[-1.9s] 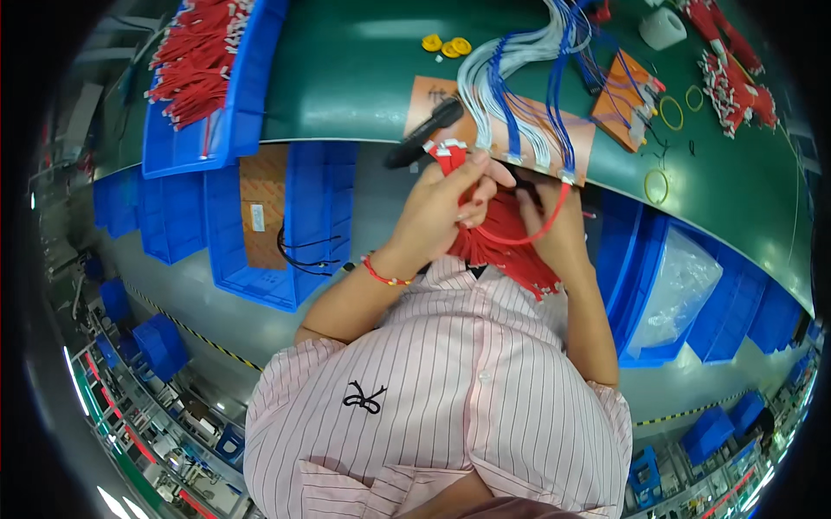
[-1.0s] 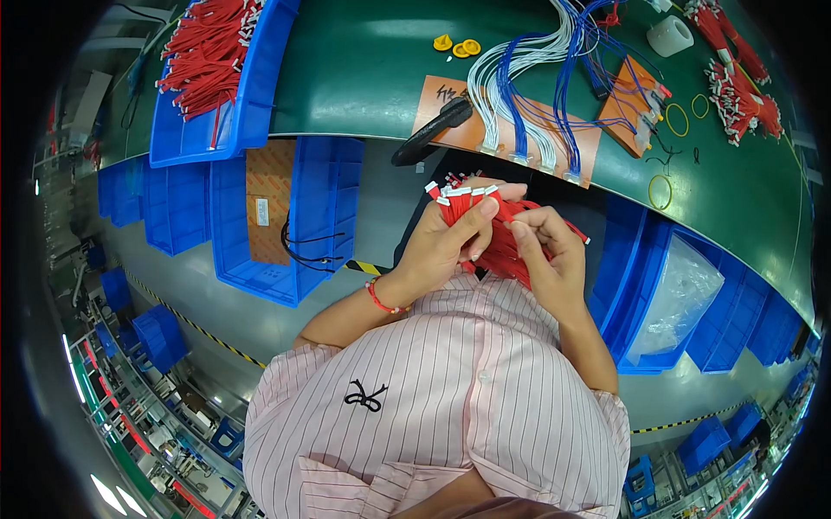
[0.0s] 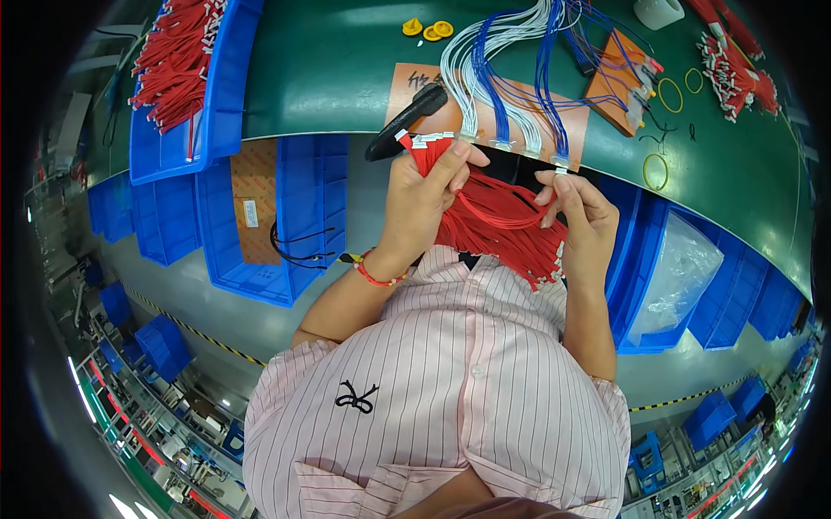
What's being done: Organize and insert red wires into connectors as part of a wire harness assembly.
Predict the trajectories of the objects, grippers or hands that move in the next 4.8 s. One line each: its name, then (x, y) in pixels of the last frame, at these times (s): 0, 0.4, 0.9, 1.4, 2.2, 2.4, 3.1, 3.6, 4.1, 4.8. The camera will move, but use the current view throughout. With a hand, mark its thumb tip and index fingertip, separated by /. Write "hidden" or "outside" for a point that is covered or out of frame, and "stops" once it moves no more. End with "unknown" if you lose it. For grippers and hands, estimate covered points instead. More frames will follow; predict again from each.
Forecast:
bundle of red wires with white connectors: (431, 161) (432, 161) (428, 159) (447, 174) (445, 192) (446, 185) (432, 164) (427, 163) (422, 176) (454, 206)
red wire with white connectors: hidden hidden hidden hidden (525, 205) (514, 207) (500, 234) (502, 227) (505, 233) (516, 247)
left hand: (460, 142)/(483, 162) (460, 145)/(485, 162) (452, 140)/(487, 157) (471, 156)/(489, 194) (471, 175)/(490, 161) (473, 167)/(499, 177) (465, 147)/(482, 161) (452, 144)/(482, 156) (447, 154)/(480, 165) (479, 182)/(483, 229)
right hand: (560, 180)/(541, 176) (566, 177)/(540, 174) (574, 178)/(542, 171) (495, 188)/(497, 179) (497, 210)/(506, 203) (514, 214)/(512, 207) (562, 210)/(542, 205) (561, 174)/(542, 173) (575, 172)/(542, 168) (504, 181)/(511, 171)

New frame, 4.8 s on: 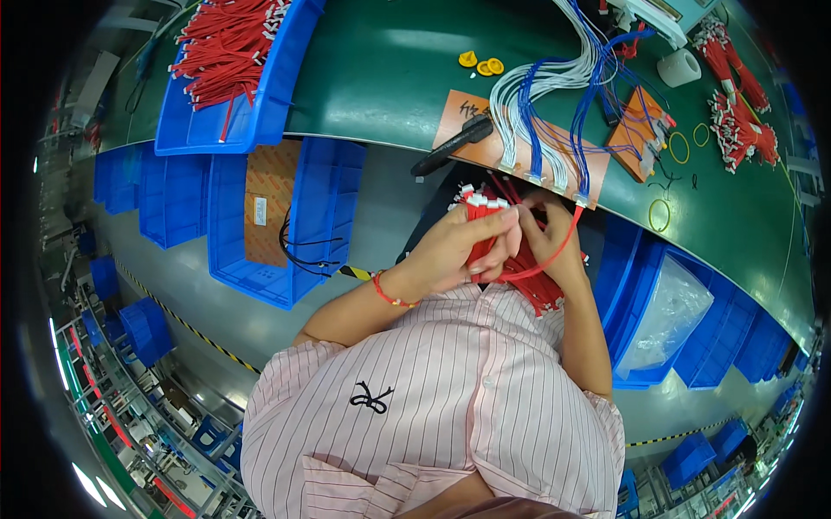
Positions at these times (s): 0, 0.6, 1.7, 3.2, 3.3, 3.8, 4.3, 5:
bundle of red wires with white connectors: (483, 227) (472, 225) (463, 185) (480, 244) (477, 266) (471, 216) (462, 195) (454, 199)
red wire with white connectors: hidden (535, 232) (524, 256) (518, 289) (510, 322) hidden hidden hidden
red wire with white connectors: hidden hidden hidden (539, 221) (546, 231) (530, 244) (526, 236) (521, 257)
left hand: (509, 209)/(507, 251) (503, 208)/(520, 209) (499, 172)/(512, 190) (505, 229)/(504, 269) (501, 241)/(503, 275) (497, 199)/(518, 216) (499, 178)/(508, 193) (481, 178)/(508, 191)
right hand: (522, 212)/(529, 203) (513, 241)/(524, 237) (575, 224)/(556, 218) (530, 216)/(535, 211) (534, 224)/(541, 219) (536, 249)/(531, 239) (577, 250)/(565, 234) (581, 211)/(565, 211)

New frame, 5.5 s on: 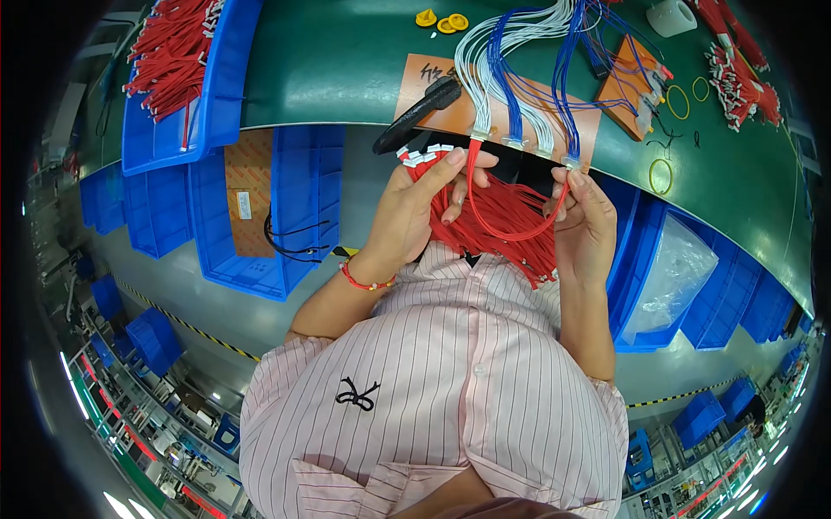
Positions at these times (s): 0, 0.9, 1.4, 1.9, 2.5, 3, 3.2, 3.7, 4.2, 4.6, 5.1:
bundle of red wires with white connectors: (428, 175) (446, 165) (425, 214) (401, 307) (384, 339) (79, 186) (180, 76) hidden hidden hidden hidden
red wire with white connectors: (512, 237) (517, 230) (501, 252) hidden hidden hidden hidden hidden hidden hidden hidden
left hand: (457, 151)/(488, 160) (476, 137)/(507, 164) (442, 177)/(449, 221) (327, 335)/(346, 339) (280, 414)/(304, 429) (50, 183)/(57, 154) (201, 15)/(199, 4) (360, 229)/(365, 216) (428, 204)/(437, 184) (443, 207)/(449, 176) (468, 161)/(486, 181)
right hand: (580, 176)/(562, 177) (584, 182)/(553, 174) (557, 205)/(528, 205) (485, 193)/(491, 174) (462, 241)/(456, 230) (469, 241)/(469, 232) (456, 236)/(458, 229) (486, 204)/(478, 199) (471, 216)/(479, 198) (484, 211)/(482, 201) (542, 222)/(534, 206)

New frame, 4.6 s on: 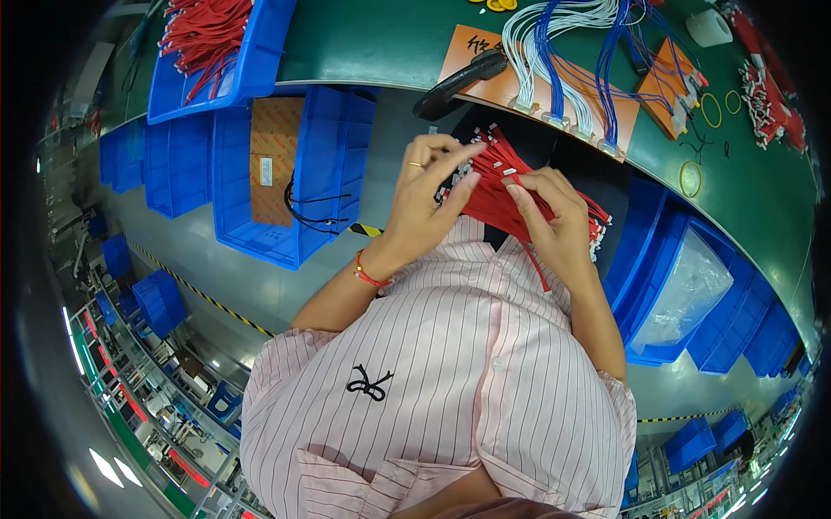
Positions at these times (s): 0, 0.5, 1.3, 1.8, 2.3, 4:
red wire with white connectors: (545, 208) (539, 195) (536, 198) (537, 195) (534, 196) (452, 255)
left hand: (475, 182)/(484, 152) (506, 136)/(522, 159) (509, 117)/(529, 132) (483, 128)/(508, 139) (495, 141)/(514, 151) (478, 186)/(495, 187)
right hand: (515, 192)/(514, 182) (573, 209)/(565, 192) (600, 171)/(569, 168) (606, 165)/(573, 164) (608, 165)/(575, 165) (519, 193)/(523, 194)

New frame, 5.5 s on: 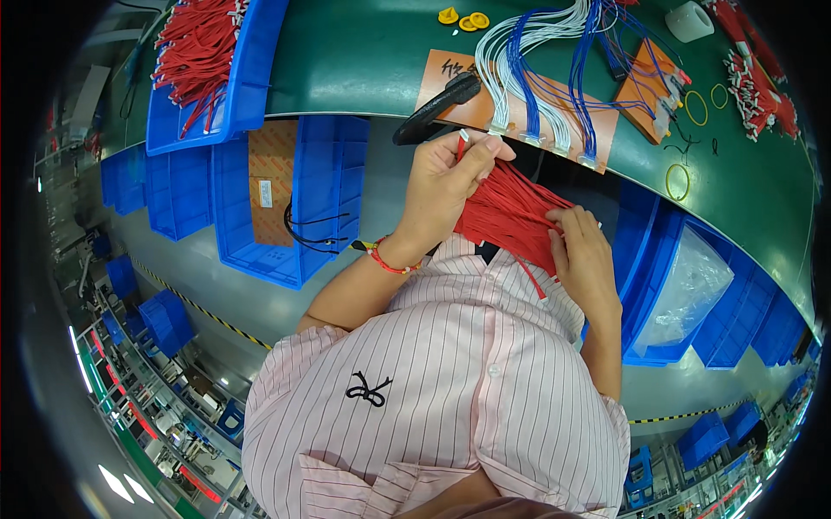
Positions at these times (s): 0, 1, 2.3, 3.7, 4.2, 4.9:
red wire with white connectors: (460, 175) (472, 254) (479, 243) (465, 186) (455, 221) (448, 199)
red wire with white connectors: (519, 208) (477, 229) (495, 219) (526, 230) (515, 246) (460, 199)
left hand: (493, 142)/(508, 155) (497, 215)/(509, 252) (505, 211)/(530, 227) (492, 126)/(525, 164) (479, 161)/(496, 203) (478, 163)/(505, 155)
right hand: (558, 228)/(559, 218) (576, 238)/(570, 221) (588, 191)/(562, 179) (595, 182)/(563, 171) (566, 199)/(542, 201) (523, 216)/(518, 210)

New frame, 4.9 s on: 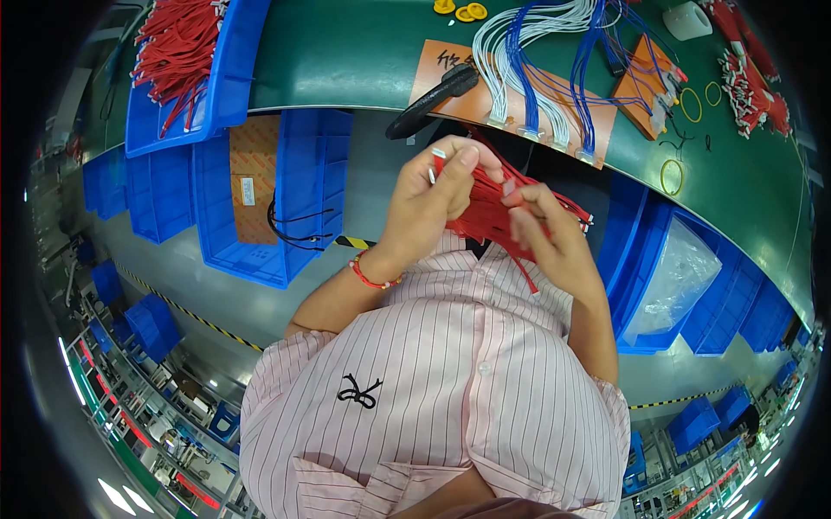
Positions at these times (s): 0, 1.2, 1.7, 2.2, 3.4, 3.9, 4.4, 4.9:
red wire with white connectors: (441, 195) (453, 173) (450, 166) (505, 238) (427, 223) (439, 226) (441, 222) (480, 181)
red wire with white connectors: (454, 195) (463, 177) (463, 180) (518, 233) (433, 229) (443, 233) (445, 230) (485, 185)
red wire with white connectors: (519, 201) (532, 204) (518, 235) (505, 208) (518, 222) (519, 224) (515, 229) (524, 229)
left hand: (473, 157)/(499, 148) (487, 140)/(499, 146) (482, 131)/(499, 140) (517, 217)/(515, 210) (442, 150)/(469, 157) (429, 140)/(462, 184) (439, 141)/(473, 158) (495, 124)/(530, 160)
right hand: (517, 211)/(512, 204) (575, 223)/(575, 207) (595, 206)/(575, 202) (551, 210)/(543, 169) (578, 172)/(556, 182) (583, 173)/(561, 182) (590, 168)/(558, 161) (585, 170)/(556, 163)

